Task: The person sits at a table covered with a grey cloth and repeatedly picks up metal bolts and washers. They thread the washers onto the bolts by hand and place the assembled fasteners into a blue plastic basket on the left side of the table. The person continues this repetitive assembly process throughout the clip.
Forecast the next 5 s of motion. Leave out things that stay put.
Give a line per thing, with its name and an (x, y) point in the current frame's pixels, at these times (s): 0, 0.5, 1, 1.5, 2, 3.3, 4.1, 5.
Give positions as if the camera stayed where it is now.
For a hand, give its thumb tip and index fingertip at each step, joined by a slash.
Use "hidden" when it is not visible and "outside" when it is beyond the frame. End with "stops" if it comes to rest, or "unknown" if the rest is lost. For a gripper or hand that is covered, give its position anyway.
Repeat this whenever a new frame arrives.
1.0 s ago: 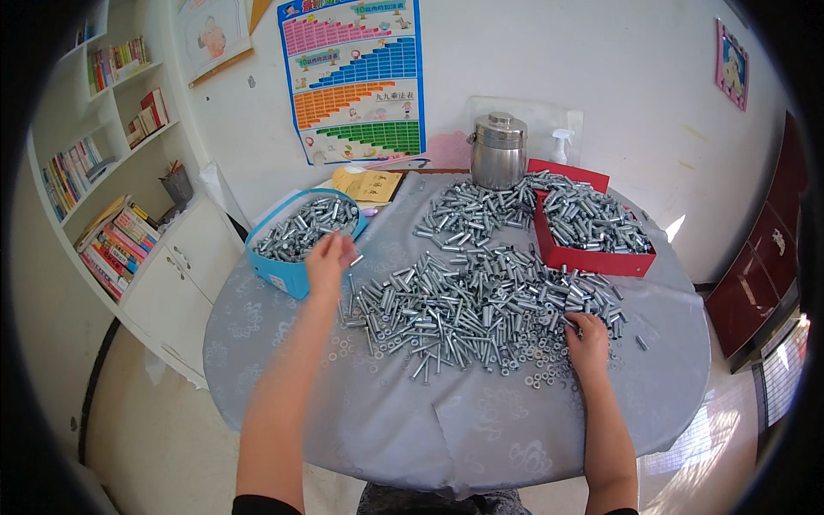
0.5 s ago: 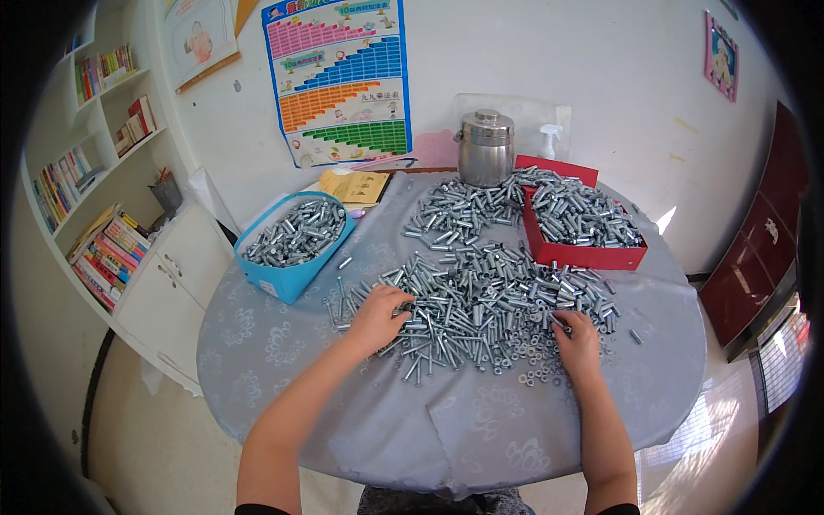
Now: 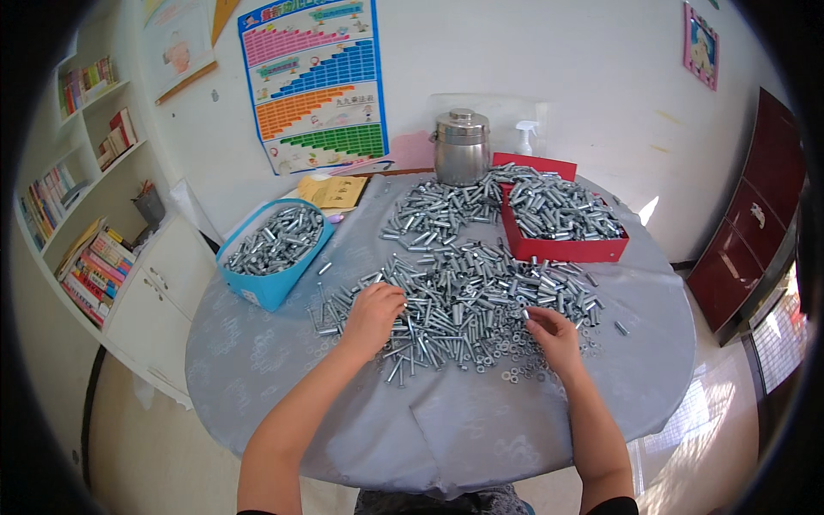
steel bolt: (400, 306) (453, 351) (461, 363) (465, 375) (455, 367) (461, 377) (470, 364) (476, 363)
steel expansion sleeve: (527, 315) (509, 336) (482, 363) (468, 375) (457, 367) (462, 377) (471, 364) (476, 363)
flat steel washer: hidden hidden hidden hidden (511, 372) (472, 374) (477, 363) (483, 362)
left hand: (399, 309)/(403, 300) (461, 348)/(468, 349) (460, 356)/(463, 360) (469, 360)/(474, 362) (455, 357)/(458, 363) (461, 369)/(463, 372) (462, 366)/(471, 363) (465, 368)/(472, 365)
right hand: (531, 324)/(530, 310) (512, 345)/(507, 327) (491, 368)/(488, 356) (479, 380)/(476, 367) (514, 370)/(518, 361) (482, 377)/(480, 367) (552, 344)/(553, 341) (563, 350)/(563, 346)

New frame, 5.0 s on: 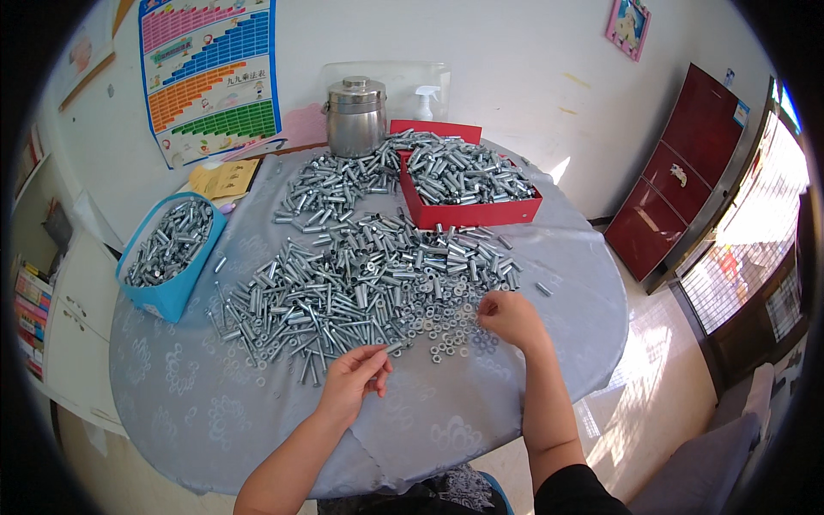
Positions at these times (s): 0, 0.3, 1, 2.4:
small spring washer: (487, 310) (480, 316) (417, 345) (390, 341)
left hand: (380, 355)/(387, 350) (381, 355)/(388, 351) (388, 357)/(398, 359) (367, 342)/(392, 353)
right hand: (485, 320)/(484, 315) (484, 324)/(482, 319) (425, 344)/(418, 340) (440, 372)/(434, 362)

